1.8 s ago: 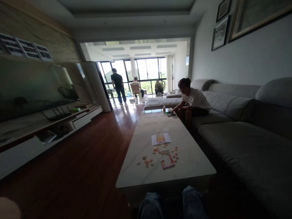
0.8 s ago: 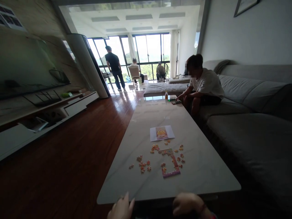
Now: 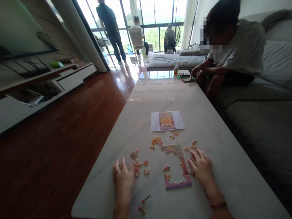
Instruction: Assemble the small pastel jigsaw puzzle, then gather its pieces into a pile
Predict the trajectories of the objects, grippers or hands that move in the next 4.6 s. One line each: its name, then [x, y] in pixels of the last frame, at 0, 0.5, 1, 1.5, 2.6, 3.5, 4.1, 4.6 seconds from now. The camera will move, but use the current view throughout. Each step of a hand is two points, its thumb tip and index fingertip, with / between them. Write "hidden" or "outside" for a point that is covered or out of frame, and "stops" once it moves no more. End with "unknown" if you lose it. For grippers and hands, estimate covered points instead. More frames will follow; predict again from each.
small pastel jigsaw piece: hidden [195, 156] [195, 156] [185, 151] [185, 149] [174, 152] [173, 151] [163, 162]
small pastel jigsaw piece: [136, 153] [136, 153] [136, 153] [136, 153] [136, 153] [136, 153] [136, 153] [159, 161]
left hand: [132, 162]/[124, 157] [132, 158]/[123, 154] [124, 164]/[121, 159] [123, 171]/[122, 162] [142, 161]/[141, 155] [126, 160]/[127, 155] [135, 156]/[133, 154] [160, 162]/[158, 161]
right hand: [191, 158]/[191, 152] [196, 155]/[195, 149] [196, 156]/[194, 154] [185, 155]/[184, 150] [183, 154]/[183, 147] [176, 159]/[173, 149] [174, 159]/[172, 151] [160, 168]/[158, 161]

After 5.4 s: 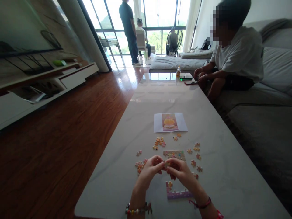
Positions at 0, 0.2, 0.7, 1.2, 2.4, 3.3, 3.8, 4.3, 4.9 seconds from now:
small pastel jigsaw piece: [167, 164] [167, 163] [169, 164] [180, 160] [184, 160] [173, 165] [183, 155] stops
small pastel jigsaw piece: [163, 162] [164, 163] [166, 164] [153, 157] [162, 160] [170, 166] [161, 158] [160, 158] [158, 157]
left hand: [166, 163]/[164, 165] [166, 162]/[163, 164] [167, 163]/[164, 164] [153, 155]/[151, 156] [162, 161]/[164, 160] [171, 165]/[170, 168] [161, 159]/[161, 160] [159, 159]/[158, 159] [158, 159]/[156, 159]
right hand: [166, 168]/[165, 166] [167, 168]/[165, 162] [169, 170]/[167, 164] [180, 165]/[180, 160] [184, 161]/[184, 159] [172, 168]/[172, 167] [183, 157]/[181, 157] stops

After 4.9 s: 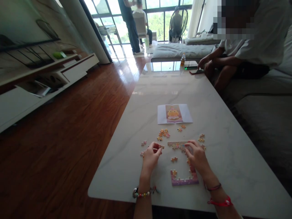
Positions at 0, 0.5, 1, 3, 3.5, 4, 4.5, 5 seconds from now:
printed reference picture sheet: [174, 114] [174, 114] [174, 114] [188, 187] outside hidden hidden hidden
right hand: [187, 148]/[185, 146] [186, 148]/[185, 146] [187, 149]/[184, 147] [212, 195]/[206, 179] outside unknown

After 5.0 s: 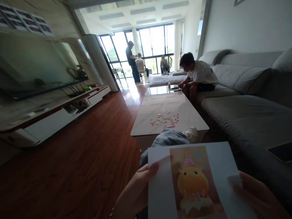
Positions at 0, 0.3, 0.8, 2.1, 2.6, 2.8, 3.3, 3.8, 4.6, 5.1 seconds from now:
printed reference picture sheet: [195, 186] [193, 191] [171, 143] [158, 137] [145, 139] [145, 140] [145, 140] [142, 128] [142, 135] [144, 135]
small pastel jigsaw piece: hidden hidden hidden [159, 120] [159, 120] [159, 120] [159, 120] [159, 120] [158, 119] [166, 117]
left hand: [160, 166]/[166, 163] [154, 174]/[162, 169] [150, 132]/[156, 132] [142, 128]/[145, 128] [134, 132]/[136, 133] [135, 133]/[137, 134] [136, 133]/[139, 134] [135, 122]/[139, 124] [135, 130]/[135, 129] [136, 129]/[136, 129]
right hand: [231, 187]/[222, 179] [234, 197]/[225, 189] [190, 135]/[188, 135] [177, 134]/[177, 130] [177, 133]/[177, 130] [177, 133]/[176, 131] [176, 133]/[175, 133] [162, 119]/[162, 118] [158, 120]/[159, 119] [165, 118]/[166, 117]

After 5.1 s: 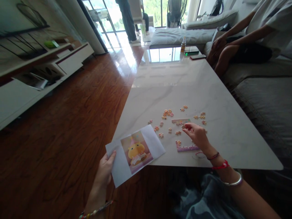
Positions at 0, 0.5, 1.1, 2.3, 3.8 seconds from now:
small pastel jigsaw piece: [184, 127] [173, 124] [173, 126] [174, 123] hidden
right hand: [182, 129]/[183, 126] [174, 126]/[173, 124] [176, 125]/[172, 127] [175, 125]/[176, 125] [167, 126]/[166, 124]

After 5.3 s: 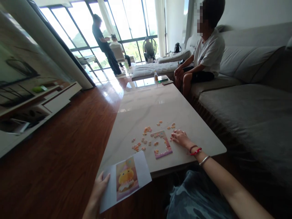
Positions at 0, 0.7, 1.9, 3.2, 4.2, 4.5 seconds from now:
printed reference picture sheet: [126, 179] [130, 175] [155, 152] stops
partly assembled pastel puzzle border: [162, 144] [160, 145] [167, 207] [157, 155] [159, 152] [158, 152]
left hand: [108, 172]/[107, 170] [118, 165]/[118, 162] outside/[141, 199] [166, 163]/[163, 162] [166, 162]/[163, 160] [165, 163]/[164, 160]
right hand: [174, 139]/[172, 136] [158, 137]/[161, 136] outside/[192, 206] [169, 150]/[171, 151] [175, 144]/[176, 143] [169, 148]/[170, 152]

